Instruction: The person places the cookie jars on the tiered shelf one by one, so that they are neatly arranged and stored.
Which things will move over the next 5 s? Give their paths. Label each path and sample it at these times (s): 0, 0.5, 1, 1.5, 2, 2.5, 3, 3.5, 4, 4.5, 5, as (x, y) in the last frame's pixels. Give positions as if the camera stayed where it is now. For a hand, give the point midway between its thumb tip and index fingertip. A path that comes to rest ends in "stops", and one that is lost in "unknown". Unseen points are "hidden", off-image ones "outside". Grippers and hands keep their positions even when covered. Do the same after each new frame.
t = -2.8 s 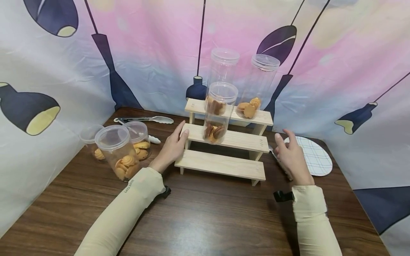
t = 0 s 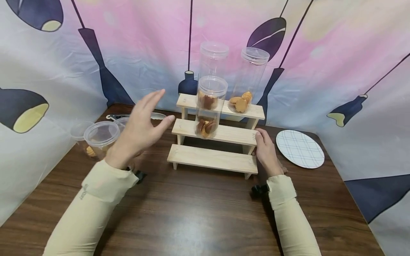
tall clear jar of round golden cookies: (106, 144) (106, 144) (106, 144) (106, 144) (114, 150) (114, 150) (114, 151) (114, 151) (115, 153) (130, 150) (178, 153)
left hand: (163, 104) (122, 104) (112, 115) (110, 125) (114, 131) (113, 135) (114, 136) (113, 136) (113, 136) (131, 136) (184, 137)

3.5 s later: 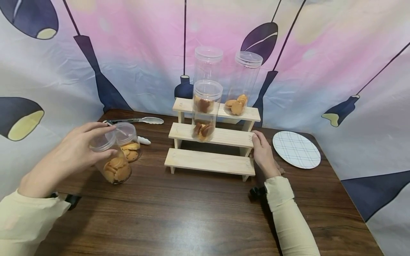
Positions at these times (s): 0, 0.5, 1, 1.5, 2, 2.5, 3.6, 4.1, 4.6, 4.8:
tall clear jar of round golden cookies: (111, 156) (111, 158) (127, 156) (177, 157) (220, 148) (245, 136) (241, 121) stops
left hand: (109, 141) (109, 141) (127, 141) (180, 141) (227, 137) (257, 122) (258, 106) (256, 104) stops

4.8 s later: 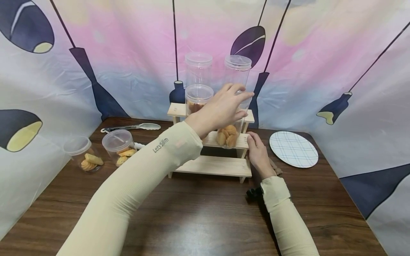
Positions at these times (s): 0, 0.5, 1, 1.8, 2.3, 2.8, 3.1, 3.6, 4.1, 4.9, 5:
left hand: (246, 102) (250, 101) (197, 87) (123, 125) (124, 134) (124, 136) (125, 138) stops

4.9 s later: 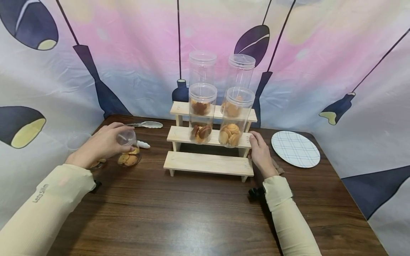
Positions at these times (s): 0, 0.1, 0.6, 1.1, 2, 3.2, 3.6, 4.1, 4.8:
short clear jar of chocolate chip cookies: (126, 146) (127, 147) (134, 146) (146, 148) (182, 156) (198, 157) stops
left hand: (128, 139) (128, 137) (137, 135) (149, 139) (185, 152) (203, 158) (203, 157) stops

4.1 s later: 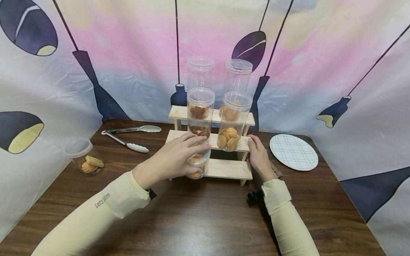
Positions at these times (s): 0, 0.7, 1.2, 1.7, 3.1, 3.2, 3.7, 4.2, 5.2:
short clear jar of yellow butter cookies: (85, 156) (85, 156) (85, 156) (85, 156) (85, 156) (85, 156) (87, 157) (87, 157) (95, 160)
left hand: (201, 160) (200, 158) (200, 158) (160, 139) (86, 143) (85, 143) (85, 146) (85, 148) (93, 149)

